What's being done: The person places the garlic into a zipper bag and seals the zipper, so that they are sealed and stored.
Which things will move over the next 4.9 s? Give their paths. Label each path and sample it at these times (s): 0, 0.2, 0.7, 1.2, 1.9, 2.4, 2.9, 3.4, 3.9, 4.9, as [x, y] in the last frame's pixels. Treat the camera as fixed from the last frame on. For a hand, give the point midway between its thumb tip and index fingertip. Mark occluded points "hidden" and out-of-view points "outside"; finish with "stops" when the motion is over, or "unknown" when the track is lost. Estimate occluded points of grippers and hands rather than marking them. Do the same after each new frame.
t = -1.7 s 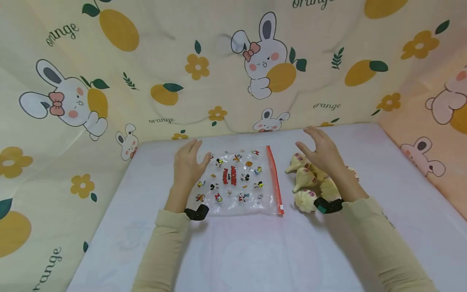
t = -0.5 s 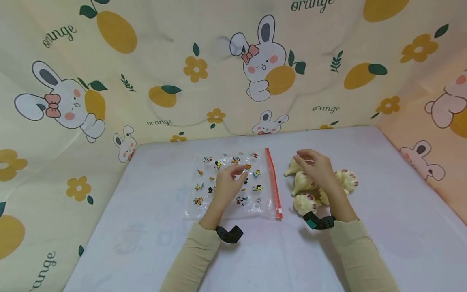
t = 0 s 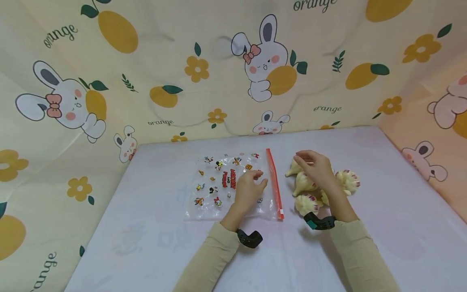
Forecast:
clear cartoon-print zipper bag with red zipper: [233, 186] [233, 186] [233, 186] [233, 186] [232, 185] [229, 185] [225, 185] [228, 184] [228, 181] [224, 176]
left hand: [269, 176] [274, 179] [279, 178] [278, 180] [277, 185] [274, 176] [276, 179] [277, 179] [274, 174] [255, 163]
right hand: [300, 155] [298, 157] [296, 165] [295, 167] [295, 170] [292, 171] [292, 172] [288, 173] [284, 171] [273, 175]

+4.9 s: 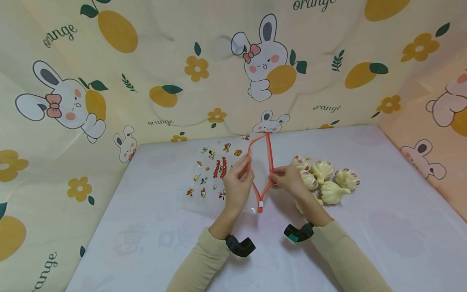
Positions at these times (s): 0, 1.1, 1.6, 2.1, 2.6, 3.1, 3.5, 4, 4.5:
left hand: [256, 163] [226, 149] [222, 142] stops
right hand: [274, 174] [277, 168] [273, 167] [278, 169] [291, 172] [300, 186] [307, 193] [310, 200] [311, 204]

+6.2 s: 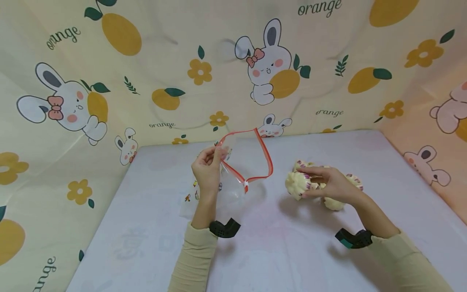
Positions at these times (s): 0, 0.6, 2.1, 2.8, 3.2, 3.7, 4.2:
white garlic bulb with purple marks: [298, 184] [289, 173] [275, 162] [267, 161] [261, 164] [257, 165] [254, 168]
right hand: [304, 182] [296, 172] [283, 162] [273, 161] [269, 163] [264, 165] [263, 166]

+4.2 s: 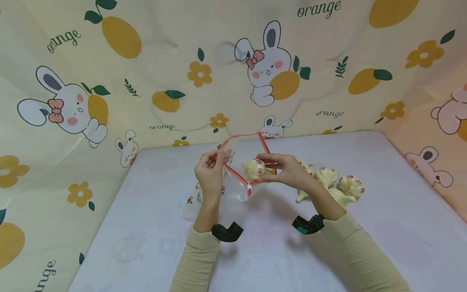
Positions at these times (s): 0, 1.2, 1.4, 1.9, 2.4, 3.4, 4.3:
right hand: [263, 168] [292, 172] [295, 173] [303, 177] [307, 181] [309, 184] [307, 189]

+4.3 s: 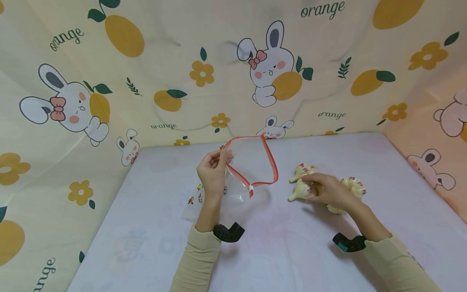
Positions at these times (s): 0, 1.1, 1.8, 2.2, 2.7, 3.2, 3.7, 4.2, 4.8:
white garlic bulb with purple marks: [303, 190] [297, 191] [296, 185] [295, 181] [295, 173] [297, 168] [298, 164] [294, 163] [286, 161]
right hand: [308, 190] [303, 190] [302, 184] [302, 180] [302, 173] [304, 167] [305, 164] [301, 163] [293, 161]

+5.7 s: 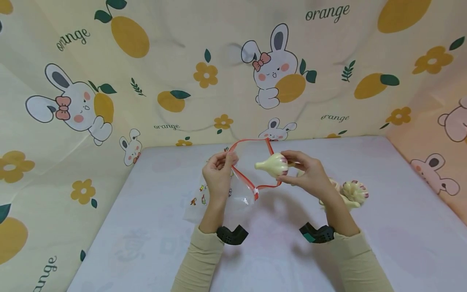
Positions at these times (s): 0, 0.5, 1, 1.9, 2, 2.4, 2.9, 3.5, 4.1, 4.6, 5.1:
white garlic bulb with purple marks: [276, 165] [268, 171] [266, 175] hidden hidden hidden hidden hidden hidden hidden hidden
right hand: [284, 166] [276, 171] [274, 173] [296, 163] [298, 162] [304, 165] [305, 166] [305, 167] [306, 170] stops

